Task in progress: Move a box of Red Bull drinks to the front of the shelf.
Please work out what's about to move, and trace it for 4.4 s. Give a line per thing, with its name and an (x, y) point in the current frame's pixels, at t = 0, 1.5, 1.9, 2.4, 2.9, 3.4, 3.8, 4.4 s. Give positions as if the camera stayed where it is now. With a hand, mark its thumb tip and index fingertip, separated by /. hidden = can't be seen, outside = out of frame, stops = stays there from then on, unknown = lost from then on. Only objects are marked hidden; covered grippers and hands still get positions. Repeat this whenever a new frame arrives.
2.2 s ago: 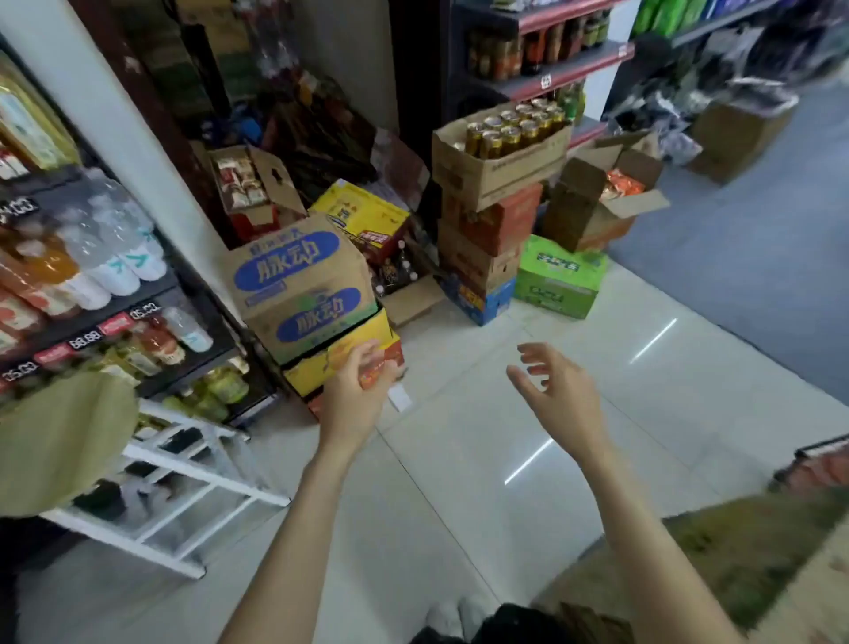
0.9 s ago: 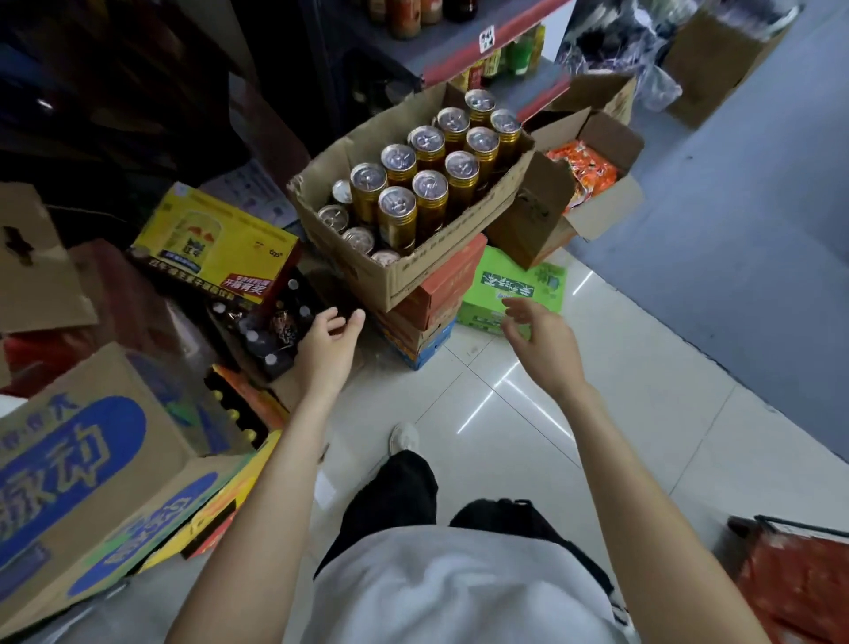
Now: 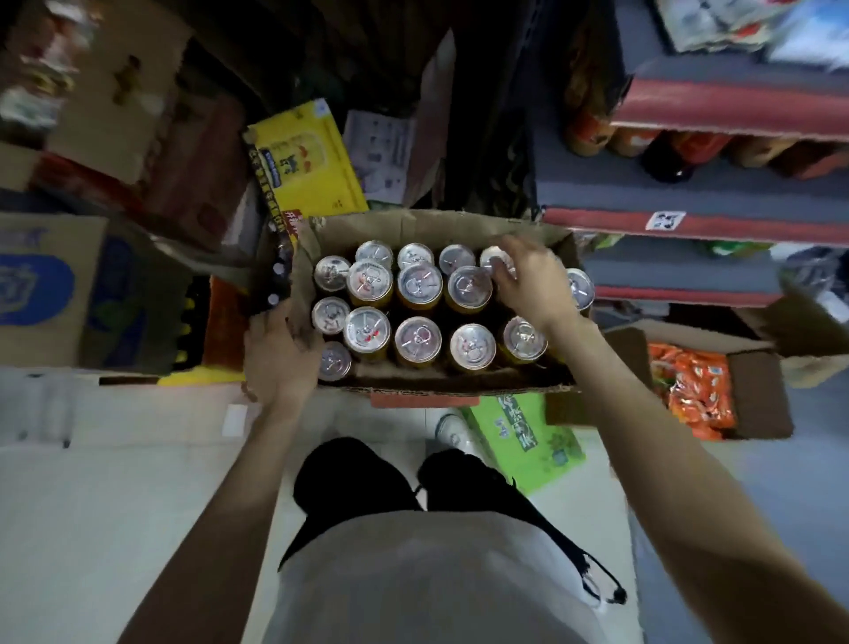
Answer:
open cardboard box of cans: (435, 305) (445, 312) (439, 308) (439, 333) (365, 382) (90, 505) outside outside
left hand: (311, 328)/(298, 314) (396, 345)/(335, 310) (385, 373)/(359, 350) (358, 396)/(344, 352) (267, 486)/(227, 434) outside outside outside
right hand: (498, 260)/(497, 242) (492, 257)/(491, 212) (502, 258)/(504, 239) (501, 280)/(500, 263) (406, 313)/(402, 287) (92, 428)/(86, 404) outside outside

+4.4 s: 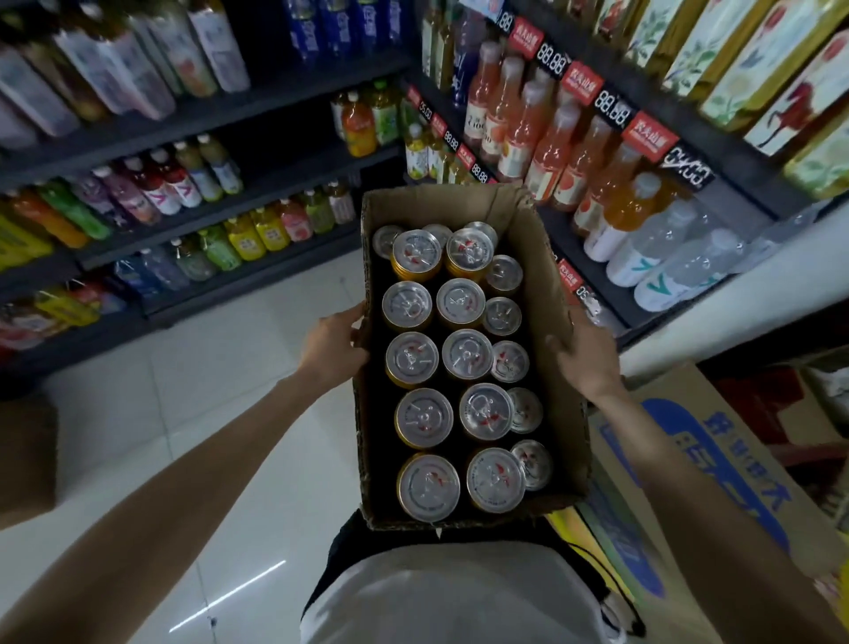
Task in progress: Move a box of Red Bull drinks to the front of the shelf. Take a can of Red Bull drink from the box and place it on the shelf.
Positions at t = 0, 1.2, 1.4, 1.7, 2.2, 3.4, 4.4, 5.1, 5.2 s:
open cardboard box of cans: (471, 359) (452, 229) (451, 226) (451, 226) (446, 209) stops
gold Red Bull can: (468, 252) (468, 252) (468, 252) (468, 252) (468, 252) (428, 132) outside outside outside
gold Red Bull can: (460, 303) (460, 303) (460, 303) (460, 303) (460, 303) (455, 136) outside outside outside
left hand: (367, 351)/(377, 301) (378, 244)/(371, 206) (383, 245)/(371, 208) (384, 248)/(369, 210) (376, 226)/(368, 222) (425, 157)/(448, 134) outside outside outside
right hand: (550, 338)/(561, 314) (501, 205)/(504, 193) (499, 201)/(500, 191) (501, 202)/(498, 175) (494, 193)/(494, 176) (437, 160)/(482, 150) outside outside outside

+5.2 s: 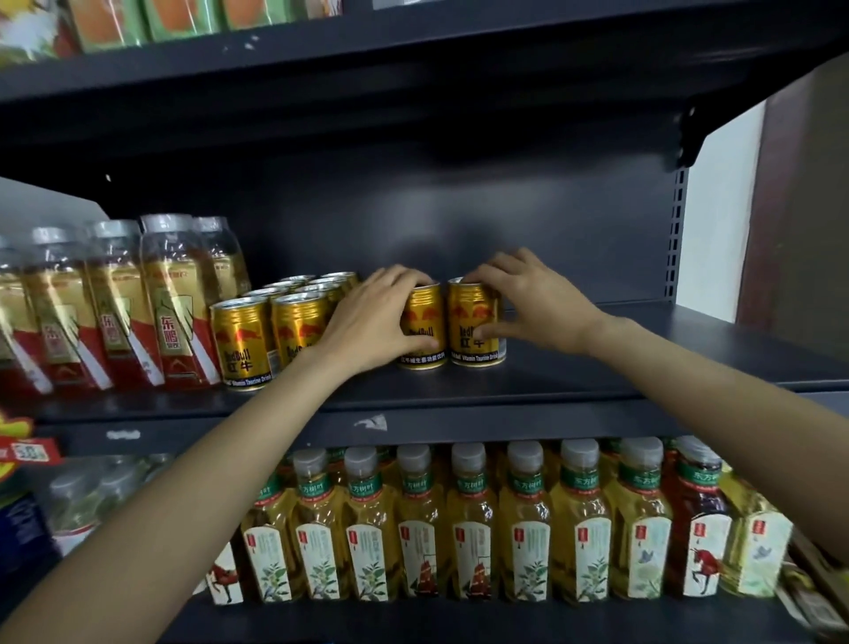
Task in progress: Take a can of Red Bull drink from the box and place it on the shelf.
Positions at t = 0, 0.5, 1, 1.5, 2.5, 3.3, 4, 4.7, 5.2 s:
gold Red Bull can: (421, 325) (410, 308) (401, 306) (381, 299) (379, 291) stops
gold Red Bull can: (475, 321) (450, 305) (432, 302) (425, 302) (415, 281) stops
gold Red Bull can: hidden hidden hidden hidden hidden outside outside (420, 321) (423, 328)
gold Red Bull can: hidden hidden hidden hidden hidden outside outside (498, 322) (494, 327)
left hand: (442, 340)/(431, 275) (420, 312)/(413, 266) (397, 304)/(397, 267) (398, 315)/(385, 260) (440, 573)/(446, 546) outside outside (467, 293)/(401, 286) (451, 319)/(411, 264)
right hand: (472, 330)/(462, 274) (453, 306)/(440, 265) (430, 300)/(417, 260) (423, 298)/(424, 267) (515, 595)/(508, 573) outside outside (495, 288)/(499, 265) (494, 314)/(497, 263)

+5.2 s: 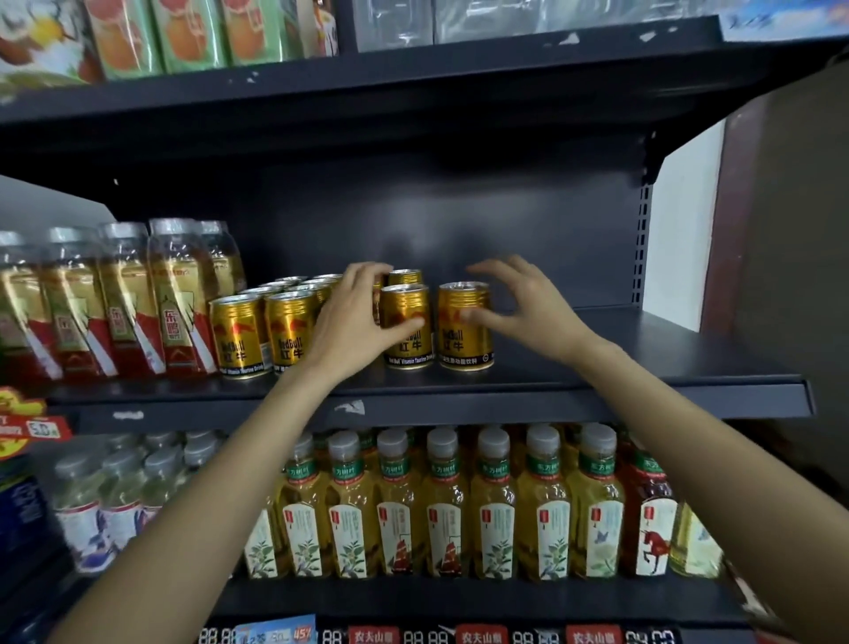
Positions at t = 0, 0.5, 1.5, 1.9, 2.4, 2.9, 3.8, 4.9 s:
gold Red Bull can: (406, 327) (401, 320) (370, 310) (362, 297) (362, 297) hidden hidden hidden
gold Red Bull can: (464, 325) (445, 314) (404, 306) (405, 291) stops
gold Red Bull can: outside outside outside outside outside outside outside (376, 325)
gold Red Bull can: outside outside outside outside outside outside outside (442, 316)
left hand: (425, 317)/(392, 267) (411, 327)/(403, 274) (356, 315)/(370, 272) (408, 304)/(403, 279) (400, 640)/(405, 627) outside outside (402, 306)/(359, 275)
right hand: (463, 313)/(468, 269) (443, 313)/(435, 277) (403, 307)/(407, 273) (419, 290)/(420, 272) outside outside outside (433, 302)/(458, 267)

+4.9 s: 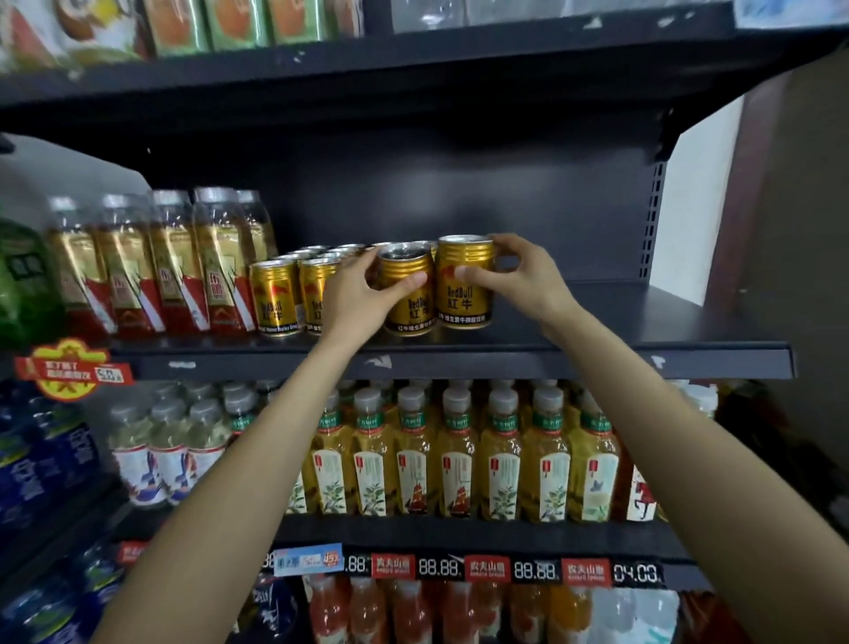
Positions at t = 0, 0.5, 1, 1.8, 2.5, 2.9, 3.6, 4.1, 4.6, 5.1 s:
gold Red Bull can: (406, 288) (415, 291) (394, 285) (386, 283) stops
gold Red Bull can: (464, 281) (468, 290) (436, 287) (426, 284) stops
gold Red Bull can: outside outside outside outside outside outside outside outside (572, 586) (488, 294)
gold Red Bull can: outside outside outside outside outside outside outside outside (701, 630) (563, 282)
left hand: (428, 272)/(387, 243) (429, 291)/(405, 238) (407, 296)/(401, 241) (393, 292)/(391, 240) (451, 424)/(456, 421) outside outside outside (560, 530)/(548, 489) (495, 260)/(465, 230)
right hand: (456, 269)/(478, 238) (470, 276)/(482, 240) (427, 294)/(449, 257) (415, 287)/(444, 252) (508, 435)/(504, 424) outside outside outside (684, 610)/(674, 522) (560, 275)/(574, 221)

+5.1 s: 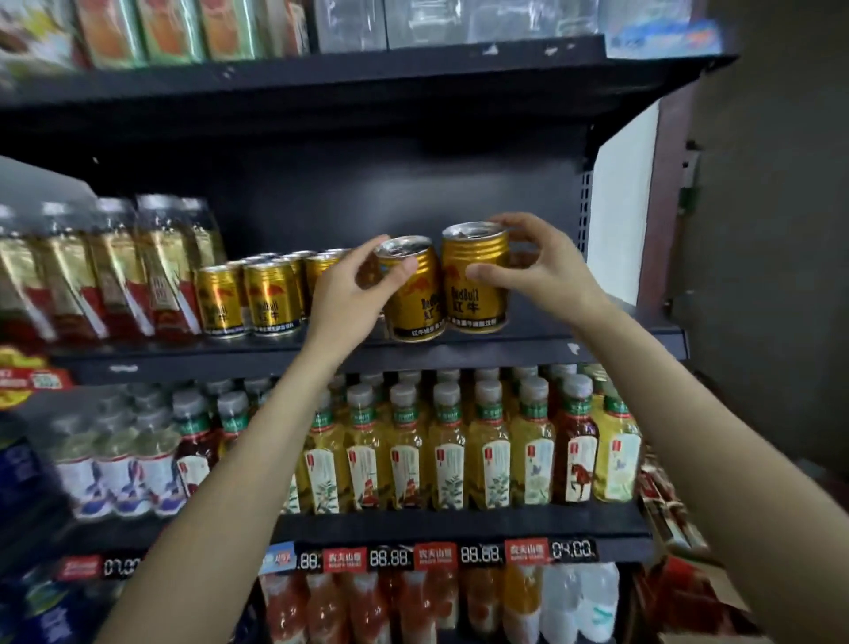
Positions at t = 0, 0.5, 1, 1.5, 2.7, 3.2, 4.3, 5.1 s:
gold Red Bull can: (410, 288) (434, 292) (432, 286) (429, 276) (410, 269) (413, 270) hidden hidden
gold Red Bull can: (475, 276) (481, 286) (478, 282) (460, 270) (444, 266) (443, 265) hidden hidden
left hand: (413, 257)/(391, 232) (437, 263)/(420, 248) (447, 294)/(444, 246) (429, 278)/(427, 243) (413, 252)/(416, 251) (422, 254)/(428, 239) outside outside
right hand: (468, 269)/(485, 222) (485, 278)/(492, 252) (482, 285)/(480, 248) (462, 270)/(458, 240) (452, 271)/(443, 241) (445, 269)/(439, 238) outside outside

